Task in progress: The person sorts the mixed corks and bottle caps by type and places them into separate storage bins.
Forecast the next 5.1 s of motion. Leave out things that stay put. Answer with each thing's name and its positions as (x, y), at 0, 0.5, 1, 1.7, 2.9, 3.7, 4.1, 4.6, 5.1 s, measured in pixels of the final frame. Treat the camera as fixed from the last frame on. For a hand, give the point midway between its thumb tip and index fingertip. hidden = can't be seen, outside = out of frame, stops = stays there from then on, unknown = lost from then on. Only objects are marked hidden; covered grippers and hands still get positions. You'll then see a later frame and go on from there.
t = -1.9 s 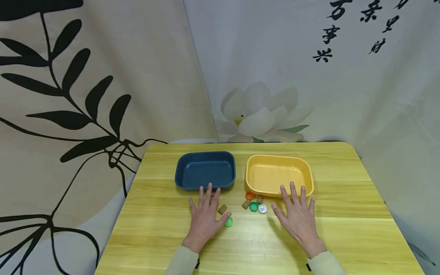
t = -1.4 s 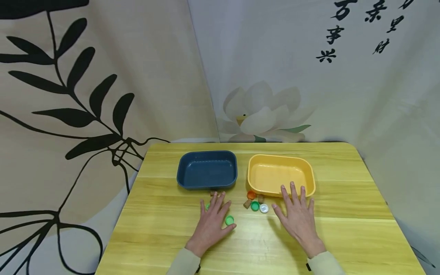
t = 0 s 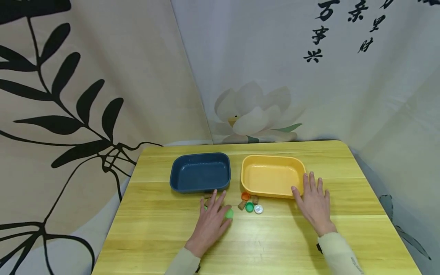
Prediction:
light green bottle cap: (229, 214) (244, 198) (254, 181) (257, 175) (255, 181) stops
dark green bottle cap: (250, 207) (250, 207) (250, 207) (250, 207) (250, 207) (250, 207) (250, 207) (251, 213) (245, 217)
left hand: (227, 213) (241, 197) (252, 181) (253, 175) (244, 191) (247, 210) (249, 211) (247, 213) (245, 216)

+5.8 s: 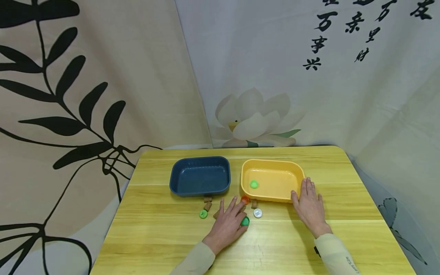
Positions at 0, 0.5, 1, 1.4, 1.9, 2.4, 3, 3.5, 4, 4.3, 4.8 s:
dark green bottle cap: (245, 222) (245, 209) (258, 193) (265, 186) (267, 183) (266, 184) (265, 191) stops
left hand: (242, 221) (243, 209) (256, 193) (262, 185) (263, 183) (263, 181) (252, 183) (238, 194) (232, 207) (233, 213) (235, 213)

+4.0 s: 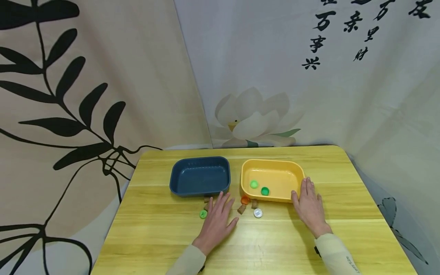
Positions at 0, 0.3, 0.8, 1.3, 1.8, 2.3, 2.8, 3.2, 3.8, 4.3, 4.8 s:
brown cork: (242, 209) (242, 209) (242, 209) (242, 209) (242, 209) (242, 209) (240, 209) (238, 209) (239, 210) (232, 201) (219, 185)

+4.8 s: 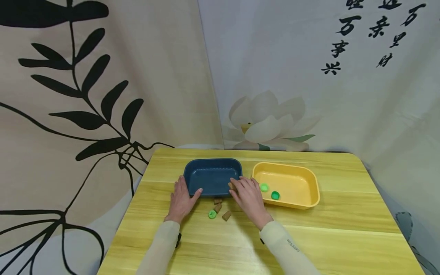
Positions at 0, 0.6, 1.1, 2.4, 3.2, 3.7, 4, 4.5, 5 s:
brown cork: (231, 186) (228, 180) (226, 175) stops
brown cork: (226, 215) (226, 215) (226, 215) (226, 215) (226, 215) (226, 216) (229, 216) (233, 214) (235, 197)
right hand: (226, 185) (223, 178) (230, 181) (244, 210) (221, 215) (224, 215) (226, 213) (228, 212) (231, 197)

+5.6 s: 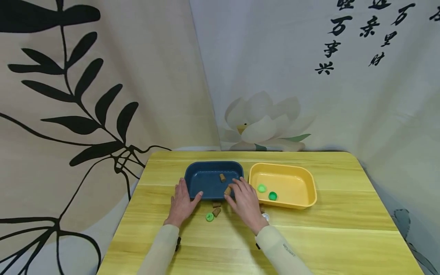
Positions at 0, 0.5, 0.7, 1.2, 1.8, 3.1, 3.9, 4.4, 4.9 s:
brown cork: (228, 191) (224, 182) (224, 182) (225, 185) (228, 188) stops
right hand: (223, 191) (220, 182) (220, 182) (220, 182) (227, 186) (226, 209) (210, 215) (209, 215) (214, 219)

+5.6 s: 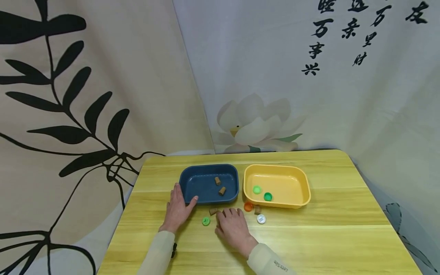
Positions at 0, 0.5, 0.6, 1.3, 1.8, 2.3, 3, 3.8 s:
brown cork: (218, 222) (220, 223) (219, 224) (213, 204) (210, 190) (209, 189) (213, 195) (213, 195)
right hand: (214, 222) (217, 223) (217, 222) (209, 205) (206, 191) (204, 188) (221, 188) (266, 189)

